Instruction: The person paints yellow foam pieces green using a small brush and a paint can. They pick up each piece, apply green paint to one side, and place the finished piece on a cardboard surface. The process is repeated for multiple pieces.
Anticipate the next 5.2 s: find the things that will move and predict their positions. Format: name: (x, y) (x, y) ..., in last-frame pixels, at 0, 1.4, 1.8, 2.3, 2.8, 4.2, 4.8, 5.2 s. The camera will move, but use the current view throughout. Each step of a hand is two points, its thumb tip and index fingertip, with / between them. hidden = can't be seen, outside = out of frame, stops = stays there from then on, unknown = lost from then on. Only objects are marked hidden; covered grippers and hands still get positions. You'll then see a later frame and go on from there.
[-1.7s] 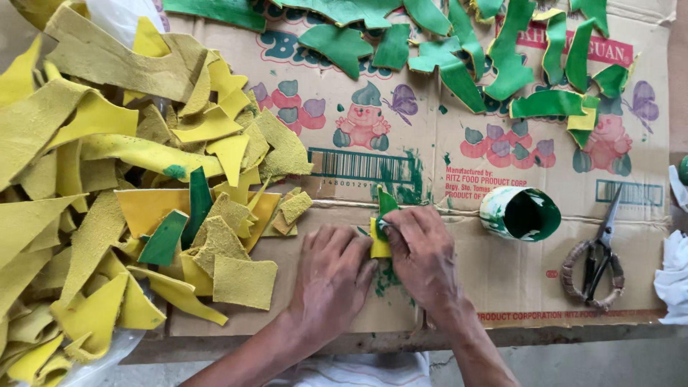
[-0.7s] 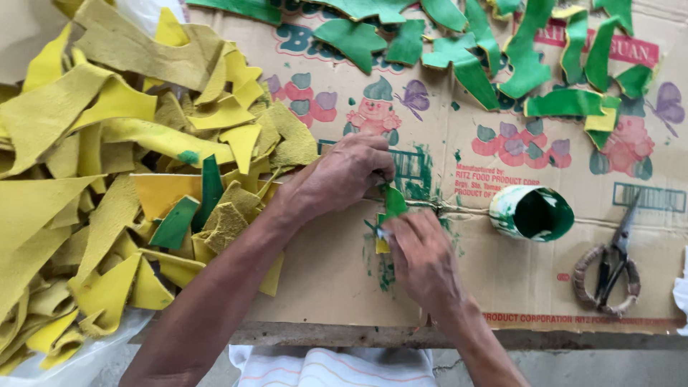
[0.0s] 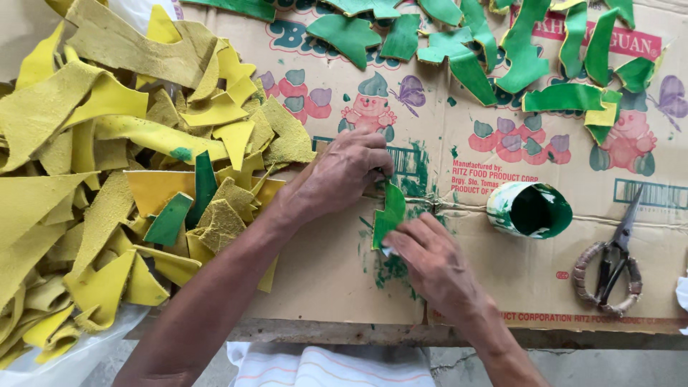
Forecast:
small paint-soaked cloth dauber: (388, 249) (400, 244) (413, 245) (402, 213) (388, 222) (404, 230) (382, 266) (395, 230)
notched boot-shaped foam piece: (388, 218) (390, 222) (393, 226) (392, 232) (384, 230) (388, 229) stops
right hand: (405, 251)/(388, 238) (417, 246)/(400, 237) (423, 247)/(416, 238) (407, 213)/(403, 202) (394, 223)/(390, 212) (408, 231)/(405, 220) (390, 267)/(380, 253) (398, 231)/(394, 218)

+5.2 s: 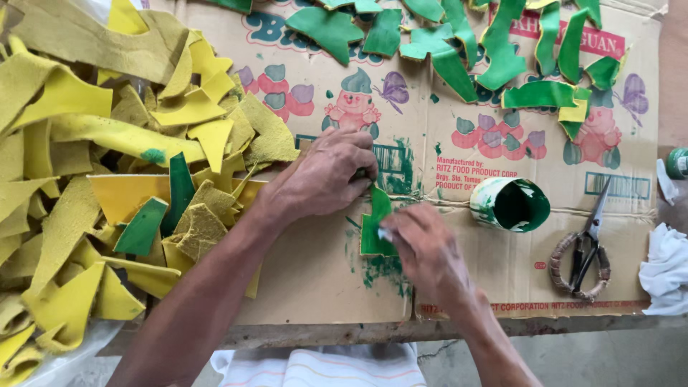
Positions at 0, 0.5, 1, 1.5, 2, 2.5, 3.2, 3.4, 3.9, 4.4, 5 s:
small paint-soaked cloth dauber: (385, 233) (412, 259) (414, 240) (378, 273) (368, 278) (404, 258) (402, 253) (406, 256) (406, 252) (416, 242) (406, 244)
notched boot-shaped foam piece: (376, 228) (376, 228) (378, 228) (376, 226) (377, 221) (416, 167) (527, 143) (532, 150) (547, 139) (530, 137) (530, 137)
left hand: (367, 182)/(367, 179) (365, 185)/(365, 180) (366, 183)/(365, 180) (365, 181)/(365, 178) (366, 177)/(367, 174) (409, 159)/(407, 152) (512, 147)/(497, 129) (525, 171)/(531, 131) (552, 140)/(546, 116) (455, 146)/(475, 116) (275, 197)/(279, 180)
right hand: (388, 234)/(384, 221) (416, 259)/(414, 247) (420, 243)/(416, 229) (383, 273)/(377, 261) (378, 277)/(372, 266) (400, 259)/(406, 248) (402, 254)/(409, 243) (405, 255)/(414, 244) (404, 252)/(413, 241) (410, 248)/(419, 236) (402, 247)/(411, 234)

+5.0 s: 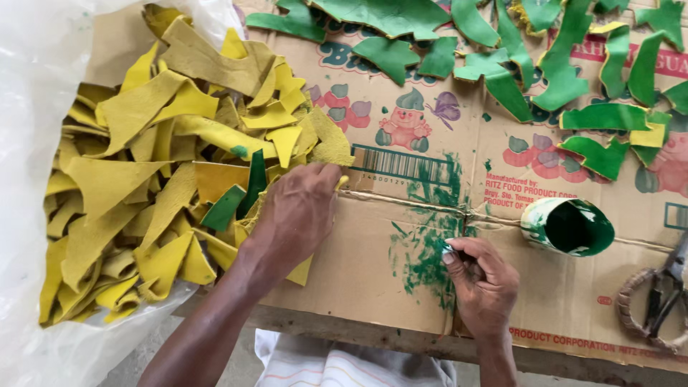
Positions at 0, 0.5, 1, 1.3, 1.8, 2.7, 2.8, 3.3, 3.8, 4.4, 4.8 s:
small paint-soaked cloth dauber: (448, 252) (446, 251) (481, 248) (478, 244) (486, 249) (414, 206) (412, 205) (433, 243) (387, 200) (385, 237) (427, 260)
squarish foam piece: (299, 271) (356, 248) (410, 227) (425, 232) (419, 230) (410, 227) (408, 226) (406, 223) (395, 224) (396, 219) (407, 225)
left hand: (326, 194)/(331, 181) (296, 257)/(310, 239) (395, 252)/(399, 238) (431, 264)/(423, 200) (482, 220)/(480, 161) (380, 200)/(385, 198) (380, 199)/(382, 198) (377, 197)/(378, 193) (375, 198)/(373, 193) stops
right hand: (444, 255)/(453, 242) (443, 256)/(451, 243) (482, 252)/(493, 239) (478, 252)/(490, 240) (492, 253)/(501, 240) (419, 210)/(414, 197) (420, 209)/(411, 197) (436, 247)/(434, 235) (397, 205)/(392, 193) (400, 238)/(383, 227) (441, 257)/(421, 246)

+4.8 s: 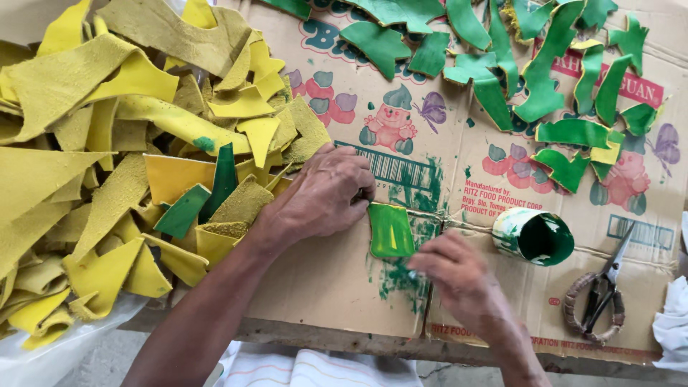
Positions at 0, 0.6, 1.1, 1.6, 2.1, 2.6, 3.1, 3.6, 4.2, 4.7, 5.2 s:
small paint-soaked cloth dauber: (415, 271) (412, 233) (401, 226) (394, 208) (400, 222) (396, 220) (381, 219) (370, 239) (373, 279) (361, 283) (380, 218)
squarish foam piece: (390, 231) (391, 232) (389, 233) (387, 233) (383, 236) (383, 237) (380, 240) (372, 235) (382, 234) (382, 235) (378, 238)
right hand: (427, 267)/(411, 257) (419, 238)/(412, 227) (408, 226)/(405, 219) (404, 212)/(400, 201) (405, 225)/(405, 214) (403, 224)/(398, 213) (385, 222)/(383, 212) (379, 239)/(373, 228) (387, 281)/(373, 267) (371, 289)/(365, 274) (384, 222)/(381, 208)

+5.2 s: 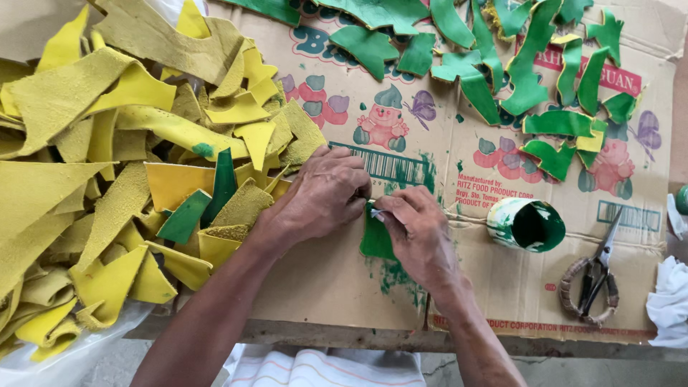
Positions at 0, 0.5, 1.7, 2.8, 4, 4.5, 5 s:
small paint-soaked cloth dauber: (378, 214) (387, 221) (375, 278) (421, 270) (442, 260) (430, 259) (429, 257)
squarish foam piece: (377, 233) (377, 230) (380, 229) (465, 164) (499, 142) stops
elongated tapered foam piece: hidden hidden hidden hidden hidden (316, 218) (379, 222)
left hand: (363, 203)/(356, 197) (361, 202)/(356, 196) (363, 204)/(355, 196) (471, 154)/(468, 142) (453, 170)/(452, 161) (306, 251)/(304, 208) (362, 210)/(375, 178)
right hand: (382, 217)/(379, 204) (392, 226)/(388, 214) (385, 279)/(376, 268) (418, 270)/(427, 261) (436, 266)/(447, 256) (426, 263)/(436, 251) (425, 261)/(434, 250)

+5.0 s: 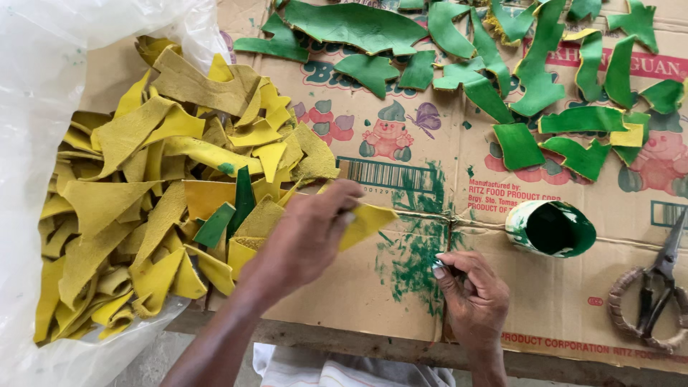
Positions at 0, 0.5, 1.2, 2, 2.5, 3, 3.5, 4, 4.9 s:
small paint-soaked cloth dauber: (439, 264) (444, 265) (462, 262) (384, 227) (396, 273) (400, 242) (400, 271) (396, 272) (386, 269)
elongated tapered foam piece: (363, 223) (397, 232) (390, 250) (394, 260) (395, 249) stops
left hand: (346, 212)/(356, 183) (401, 196)/(404, 154) (352, 230)/(373, 221) (377, 209)/(379, 201) (380, 213)/(382, 209) (377, 217)/(387, 213) (376, 219)/(388, 218) (375, 218)/(384, 219) (377, 220)/(382, 221)
right hand: (436, 268)/(443, 257) (445, 271)/(452, 261) (464, 268)/(474, 255) (397, 232)/(384, 219) (406, 279)/(394, 263) (407, 247)/(401, 232) (407, 267)/(400, 255) (402, 266)/(394, 256) (394, 261)/(386, 250)

